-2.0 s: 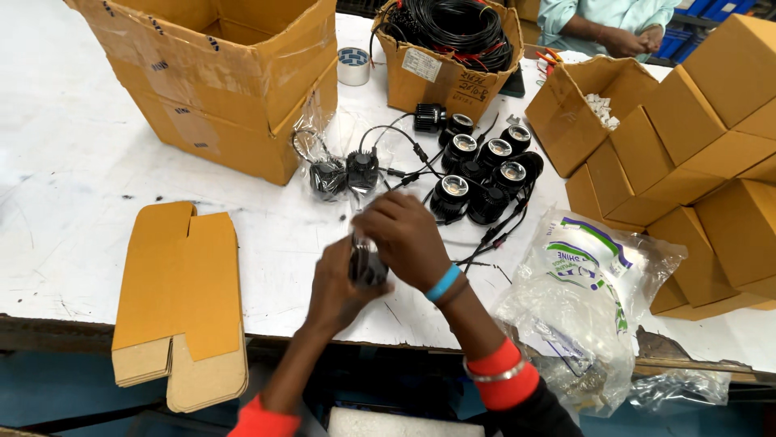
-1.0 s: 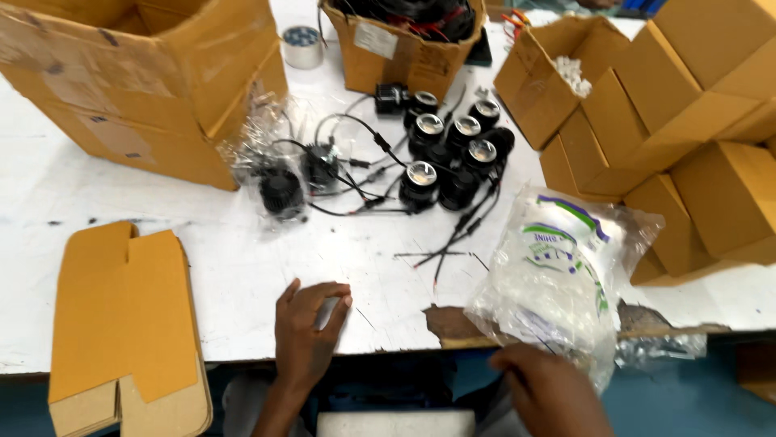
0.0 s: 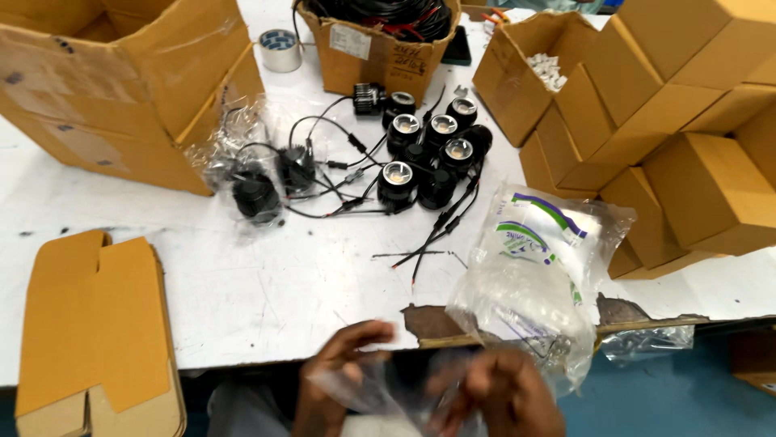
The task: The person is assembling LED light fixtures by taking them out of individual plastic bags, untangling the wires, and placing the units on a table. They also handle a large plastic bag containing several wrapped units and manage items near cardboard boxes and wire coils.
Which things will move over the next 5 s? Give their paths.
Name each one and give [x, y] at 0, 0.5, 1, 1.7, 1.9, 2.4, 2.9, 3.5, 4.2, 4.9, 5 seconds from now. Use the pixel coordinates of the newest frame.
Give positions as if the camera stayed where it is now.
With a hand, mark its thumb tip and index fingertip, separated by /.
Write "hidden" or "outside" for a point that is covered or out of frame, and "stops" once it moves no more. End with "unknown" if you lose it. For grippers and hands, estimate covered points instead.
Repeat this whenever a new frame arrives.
black LED light with cable: [396, 183] [396, 183] [396, 183] [396, 183] [396, 183] [396, 183] [396, 183] [380, 188] [558, 188] [371, 295] [379, 294]
small clear plastic bag: [394, 391] [370, 345] [374, 361] [334, 337] [345, 327] [323, 315] [276, 304] [259, 288] [284, 288] [252, 316] [245, 322]
left hand: [359, 352]/[379, 321] [336, 341]/[343, 317] [344, 356]/[346, 360] [349, 350]/[342, 357] [289, 331]/[294, 343] [305, 331]/[303, 329] [259, 308]/[253, 292] [262, 273]/[254, 261] [316, 262]/[306, 251] [314, 267]/[337, 264] [311, 268]/[338, 260]
right hand: [477, 374]/[468, 354] [425, 306]/[427, 285] [403, 324]/[415, 282] [363, 359]/[366, 351] [425, 306]/[420, 303] [378, 317]/[381, 310] [377, 231]/[371, 223] [360, 201]/[393, 173] [625, 202]/[516, 144] [386, 283]/[377, 285] [403, 300]/[388, 294]

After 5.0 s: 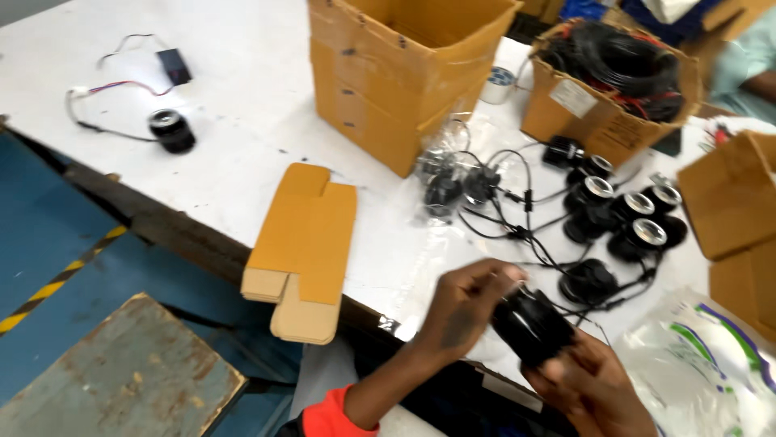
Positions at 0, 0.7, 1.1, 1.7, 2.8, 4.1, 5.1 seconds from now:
black LED light with cable: [531, 325] [500, 354] [474, 279] [474, 205] stops
black LED light with cable: [588, 282] [588, 282] [588, 282] [588, 282] [611, 268] [419, 268] [225, 148]
black LED light with cable: [639, 239] [639, 239] [639, 239] [639, 239] [626, 236] [404, 208] [219, 134]
small clear plastic bag: [443, 285] [498, 344] [478, 275] [477, 198] [480, 204] stops
left hand: [513, 270]/[527, 276] [541, 300]/[538, 302] [522, 245]/[515, 252] [474, 260]/[478, 231] [474, 252]/[476, 249] [427, 245]/[397, 176] [235, 113]/[228, 104]
right hand: [557, 343]/[533, 331] [518, 334]/[533, 321] [496, 305]/[541, 249] [509, 250]/[516, 227] [596, 248]/[647, 223] [430, 217]/[425, 204] [491, 293]/[497, 291]

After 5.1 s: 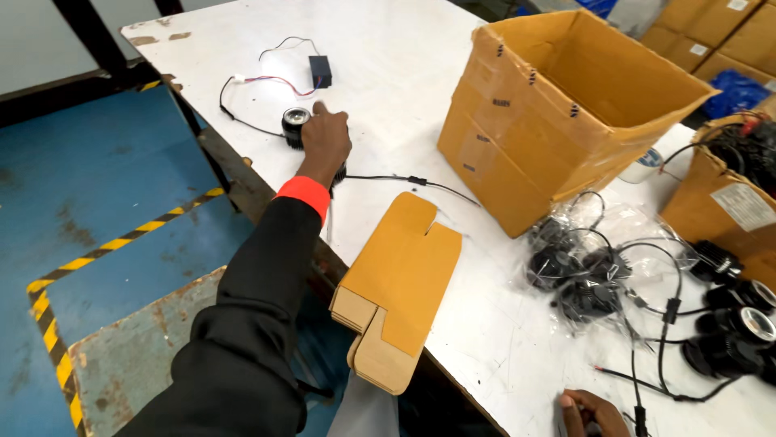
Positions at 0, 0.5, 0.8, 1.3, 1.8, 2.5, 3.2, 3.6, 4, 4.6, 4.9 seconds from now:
black LED light with cable: [330, 168] [330, 152] stops
black LED light with cable: [327, 152] [328, 179] stops
black LED light with cable: [718, 354] [718, 354] [718, 354] [715, 363] outside outside [597, 428] [585, 393] [587, 372] stops
stack of flat cardboard box blanks: [395, 285] [401, 294] [408, 295] [419, 307] stops
left hand: [346, 133]/[342, 124] [428, 289]/[396, 236] [444, 300]/[420, 240] [523, 377]/[520, 321] outside/[660, 387] outside/[641, 399] outside/[577, 388] [598, 356]/[557, 386] [568, 413]/[553, 397] outside outside/[581, 436]
right hand: [564, 394]/[569, 393] [565, 403]/[572, 397] outside/[635, 425] [686, 343]/[747, 346] outside outside/[687, 436] outside outside outside outside outside

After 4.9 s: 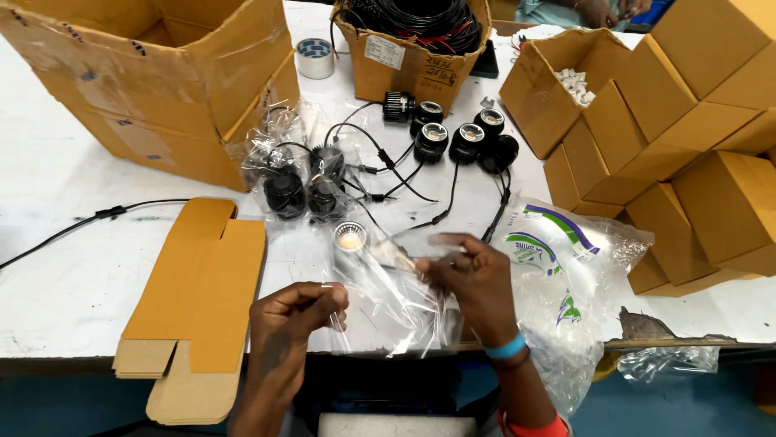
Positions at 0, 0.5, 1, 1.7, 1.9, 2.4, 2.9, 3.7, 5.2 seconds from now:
black LED light with cable: [350, 240] [350, 240] [350, 240] [350, 240] [350, 240] [350, 240] [350, 240] [396, 289] [364, 274]
small clear plastic bag: [394, 297] [402, 326] [376, 335] [341, 299] [349, 274] [395, 380] [309, 301] [318, 282] [356, 260]
large printed plastic bag: [560, 285] [560, 285] [549, 281] [557, 270] [561, 272] [559, 284] stops
left hand: [339, 294]/[342, 293] [350, 271]/[354, 275] [364, 307]/[373, 293] [365, 288]/[365, 284] [377, 288]/[371, 285] [415, 322]/[394, 333] [278, 279]/[272, 271] [360, 238]/[347, 238] [299, 231]/[292, 208]
right hand: [421, 259]/[431, 233] [434, 287]/[430, 273] [540, 314]/[549, 292] [544, 285]/[566, 278] [553, 275]/[566, 276] [419, 352]/[424, 339] [406, 251]/[395, 250] [399, 333]/[411, 233] [385, 234]/[394, 238]

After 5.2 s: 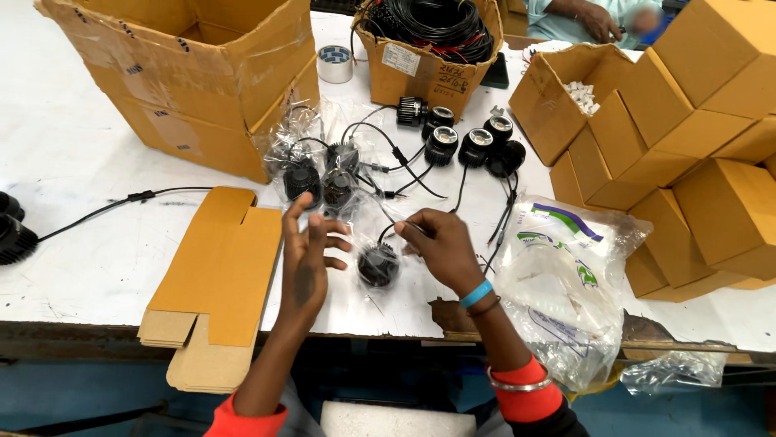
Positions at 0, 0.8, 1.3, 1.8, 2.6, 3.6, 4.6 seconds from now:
black LED light with cable: [377, 263] [333, 186] [327, 183] stops
black LED light with cable: [441, 144] [441, 144] [441, 144] [441, 144] [441, 144] [441, 144] [544, 62]
small clear plastic bag: [371, 249] [330, 177] stops
small clear plastic bag: hidden hidden hidden [479, 347] [387, 294] [367, 301] [313, 306]
left hand: [320, 217]/[313, 198] [350, 223]/[345, 217] [376, 258]/[375, 255] [430, 339]/[453, 324] [393, 311]/[372, 320] [343, 305]/[339, 295] [297, 293]/[287, 284]
right hand: [399, 227]/[406, 233] [459, 314]/[457, 319] [550, 300]/[553, 311] [518, 347]/[528, 316] [456, 319]/[466, 306] [403, 311]/[404, 295] [514, 89]/[559, 55]

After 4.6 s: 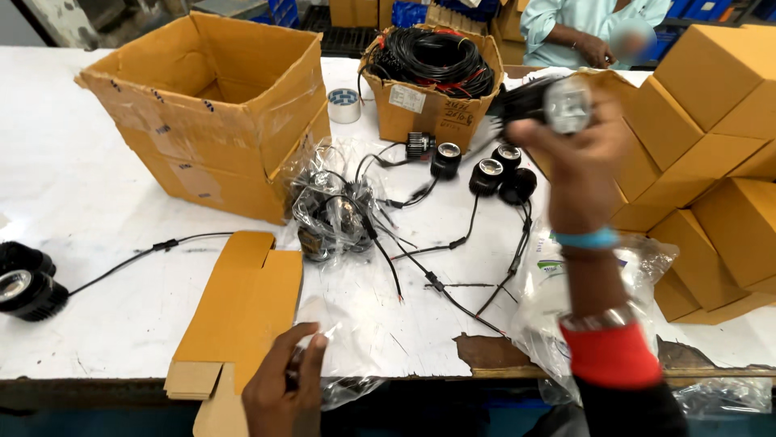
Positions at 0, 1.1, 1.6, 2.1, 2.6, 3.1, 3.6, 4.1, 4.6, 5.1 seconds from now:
black LED light with cable: [546, 107] [465, 378] [424, 336] [353, 310] [363, 280] [347, 254] [349, 245] stops
small clear plastic bag: [337, 352] [421, 371] [418, 334] [348, 298] [355, 277] [344, 247] [345, 239] stops
left hand: [321, 340]/[311, 331] [438, 368]/[440, 361] [413, 323]/[416, 320] [334, 273]/[340, 273] [312, 256]/[312, 249] [361, 300]/[350, 280] [366, 279]/[361, 295] [357, 282]/[358, 293] [356, 284]/[354, 272] [338, 287]/[338, 279]
right hand: [520, 133]/[559, 100] [456, 405]/[473, 348] [413, 339]/[428, 312] [380, 318]/[378, 312] [390, 270]/[384, 267] [377, 300]/[377, 265] [408, 287]/[401, 278] [495, 330]/[495, 334] [573, 337]/[576, 332] [586, 357]/[590, 346]

